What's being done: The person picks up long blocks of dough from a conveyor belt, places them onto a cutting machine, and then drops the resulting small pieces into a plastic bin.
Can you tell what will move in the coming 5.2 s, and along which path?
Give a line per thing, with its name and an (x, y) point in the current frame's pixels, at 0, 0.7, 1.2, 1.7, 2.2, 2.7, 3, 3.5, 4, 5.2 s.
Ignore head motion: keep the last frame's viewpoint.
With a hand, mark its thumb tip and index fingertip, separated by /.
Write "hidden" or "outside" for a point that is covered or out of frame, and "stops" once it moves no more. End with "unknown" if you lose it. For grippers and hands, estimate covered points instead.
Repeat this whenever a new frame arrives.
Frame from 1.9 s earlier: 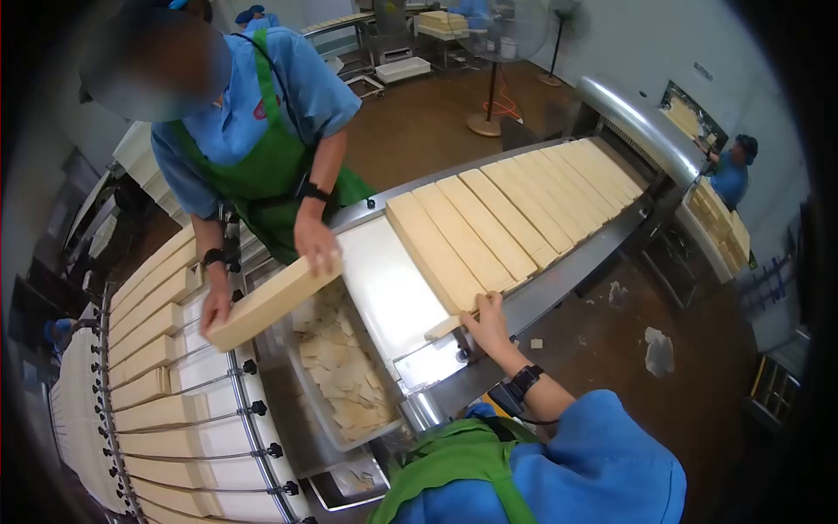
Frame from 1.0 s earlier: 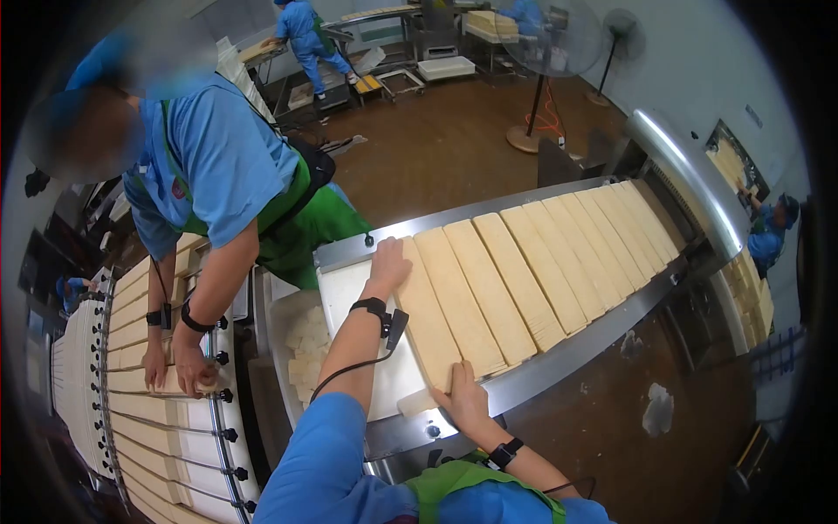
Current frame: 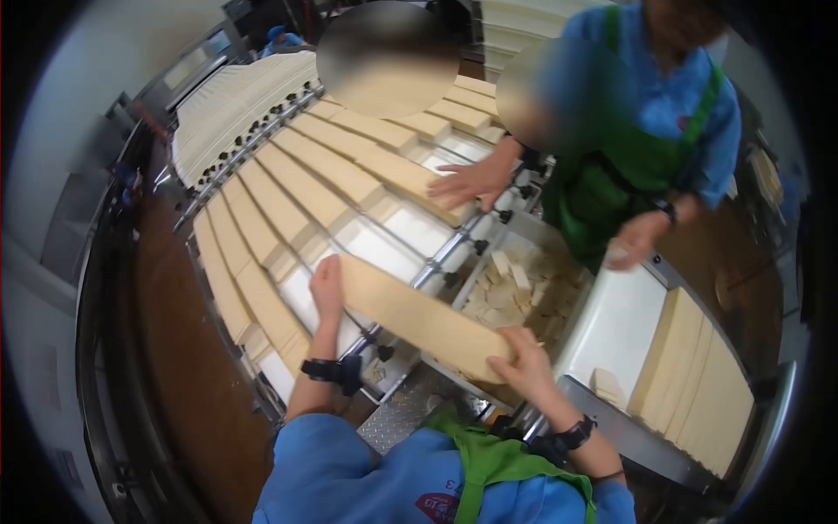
long dough block: (422, 318) (325, 318) (298, 287) (278, 261) (266, 250) stops
long dough block: (683, 371) (683, 371) (683, 371) (683, 371) (661, 353) (653, 353) (618, 340) (445, 306) (349, 287) (290, 229)
long dough block: (686, 382) (686, 382) (686, 382) (686, 382) (686, 382) (686, 382) (686, 382) (686, 382) (686, 382) (656, 352)
small dough piece: hidden hidden (365, 349) (576, 337) hidden hidden hidden hidden hidden hidden
left hand: (333, 257)/(340, 259) (277, 270)/(266, 264) (342, 348)/(350, 343) (350, 341)/(351, 324) (644, 335)/(654, 315) (674, 309)/(676, 295) (615, 297)/(614, 277) (362, 234)/(367, 234) (312, 236)/(305, 230) (674, 316)/(682, 302)
right hand: (491, 365)/(503, 332) (359, 362)/(357, 336) (374, 340)/(382, 307) (599, 365)/(616, 351) (640, 404)/(655, 412) (638, 407)/(656, 410) (631, 400)/(653, 387) (507, 360)/(531, 324) (388, 323)/(392, 299) (639, 407)/(655, 408)

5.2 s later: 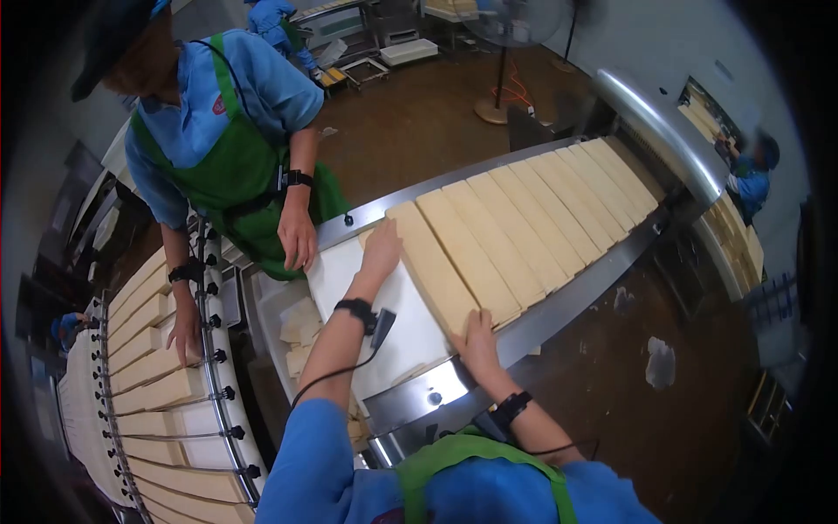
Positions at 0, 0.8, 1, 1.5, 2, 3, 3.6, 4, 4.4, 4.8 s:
long dough block: (433, 269) (371, 323) (290, 376) (230, 440) (192, 447) (175, 450) stops
long dough block: (495, 242) (495, 242) (495, 242) (495, 242) (495, 242) (453, 261) (445, 272) (375, 315) (252, 385) (222, 402)
left hand: (399, 240)/(393, 221) (312, 329)/(296, 325) (209, 393)/(206, 397) (180, 444)/(180, 450) (220, 455)/(215, 445) (359, 325)/(349, 302) (415, 228)/(403, 214) (319, 322)/(300, 318) (173, 403)/(179, 403) (171, 418)/(168, 420)
right hand: (454, 337)/(472, 317) (420, 348)/(424, 301) (335, 400)/(320, 348) (220, 448)/(202, 427) (230, 442)/(211, 424) (474, 323)/(498, 306) (470, 329)/(492, 307) (429, 333)/(427, 293) (259, 398)/(255, 357) (209, 417)/(195, 392)

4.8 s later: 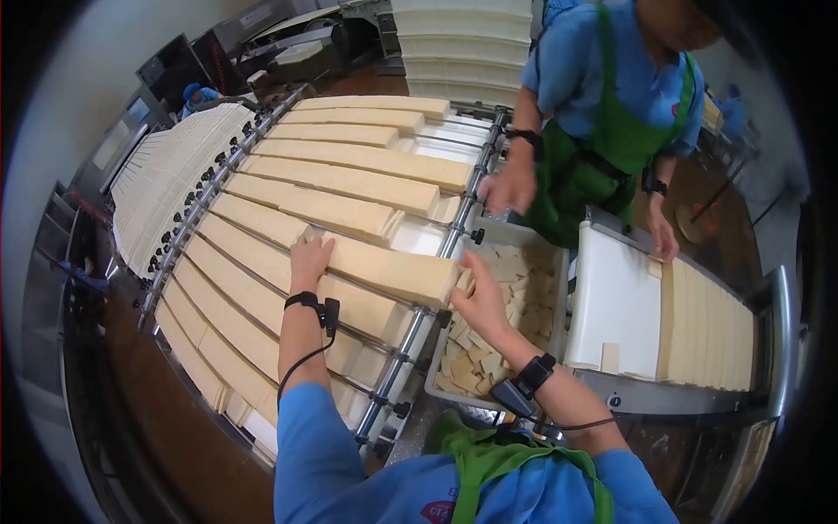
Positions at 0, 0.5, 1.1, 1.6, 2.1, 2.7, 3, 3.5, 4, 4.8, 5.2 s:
long dough block: (386, 271) (323, 244) (286, 230) (301, 241) stops
long dough block: (685, 327) (685, 327) (685, 327) (667, 314) (657, 319) (619, 320) (545, 311) (292, 460) (276, 449) (269, 439) (265, 434)
small dough piece: hidden hidden hidden hidden hidden hidden hidden hidden (333, 502) (329, 494) (319, 489)
left hand: (331, 246)/(320, 243) (430, 277)/(436, 263) (411, 286)/(417, 265) (644, 315)/(651, 300) (673, 276)/(677, 263) (615, 296)/(604, 274) (515, 290)/(492, 280) (223, 409)/(230, 403) (224, 405)/(214, 400) (224, 392)/(214, 388) (219, 389)/(203, 387)
right hand: (460, 287)/(467, 252) (472, 305)/(481, 273) (677, 386)/(682, 380) (671, 364)/(684, 368) (672, 367)/(685, 368) (661, 362)/(676, 336) (615, 350)/(633, 309) (349, 499)/(345, 485) (328, 492)/(321, 478) (333, 488)/(314, 468) (325, 484)/(304, 466)

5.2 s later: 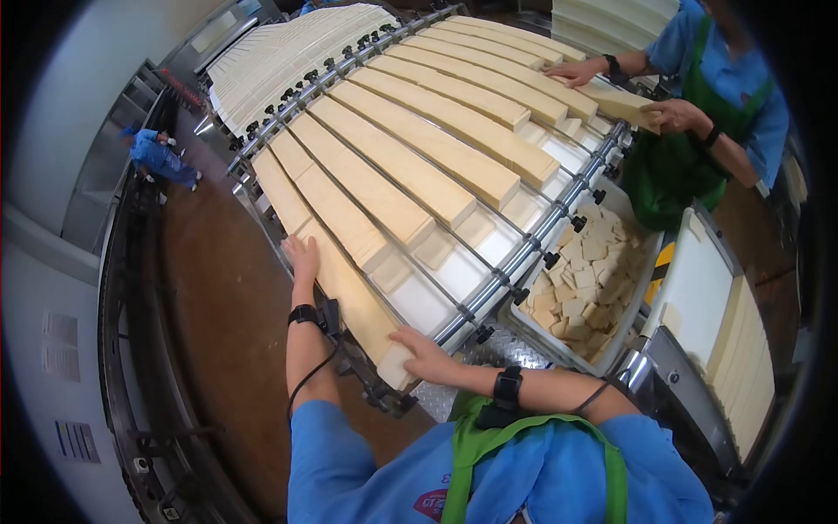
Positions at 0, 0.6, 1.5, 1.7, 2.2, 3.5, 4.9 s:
long dough block: (722, 344) (722, 344) (698, 317) (693, 321) (667, 300) (422, 309) (439, 298)
small dough piece: (397, 367) (545, 300) hidden hidden hidden hidden hidden
left hand: (315, 237)/(292, 234) (331, 229)/(311, 232) (730, 285)/(735, 273) (730, 283)/(735, 272) (688, 254)/(684, 233) (389, 271)/(381, 253) (465, 347)/(428, 312)
right hand: (406, 362)/(391, 336) (558, 306)/(551, 265) (709, 363)/(720, 366) (710, 363)/(720, 365) (700, 352)/(719, 342) (483, 358)/(473, 331) (631, 337)/(631, 330)

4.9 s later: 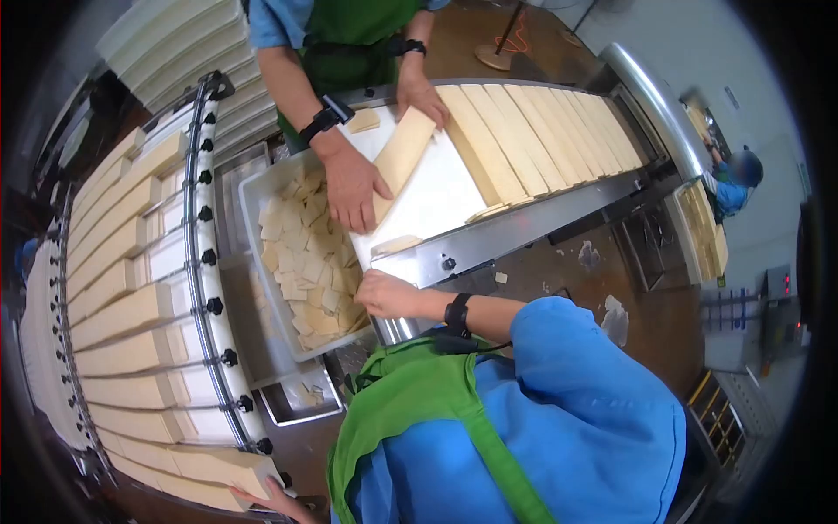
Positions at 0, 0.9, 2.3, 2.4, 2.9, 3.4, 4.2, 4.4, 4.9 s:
left hand: (266, 477)/(229, 483) (259, 466)/(226, 476) (254, 457)/(221, 470) (254, 458)/(222, 472) (257, 471)/(222, 486) stops

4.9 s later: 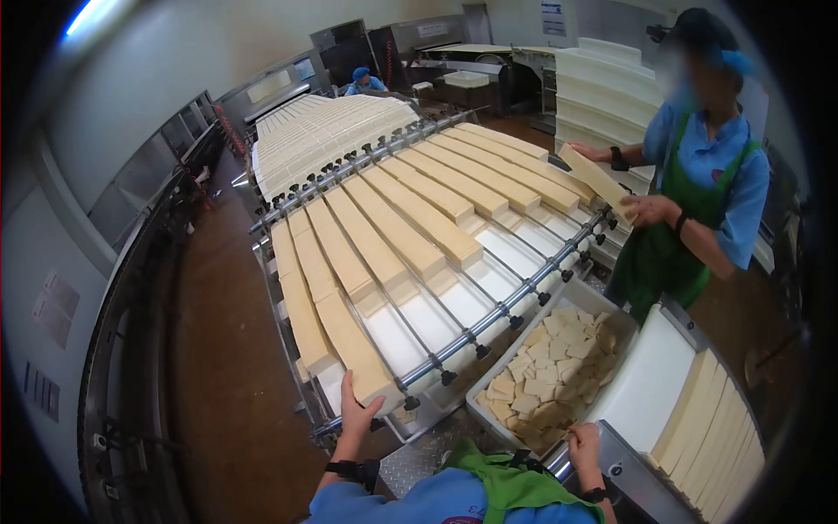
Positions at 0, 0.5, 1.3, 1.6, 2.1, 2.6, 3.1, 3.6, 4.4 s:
long dough block: (356, 350) (354, 349) (356, 346) (367, 339) (371, 343) (375, 330) hidden hidden hidden
left hand: (383, 399)/(350, 373) (382, 397)/(350, 373) (381, 394)/(351, 371) (383, 391)/(384, 366) (400, 384)/(402, 367) (406, 387)/(406, 370) (395, 379)/(394, 361) (400, 380)/(391, 358) (628, 404)/(643, 386)
right hand: (573, 437)/(571, 431) (573, 437)/(572, 431) (573, 436)/(571, 429) (571, 434)/(570, 427) (569, 432)/(571, 432) (569, 432)/(571, 433) (570, 432)/(572, 432) (652, 467)/(672, 467) (648, 449)/(666, 455)

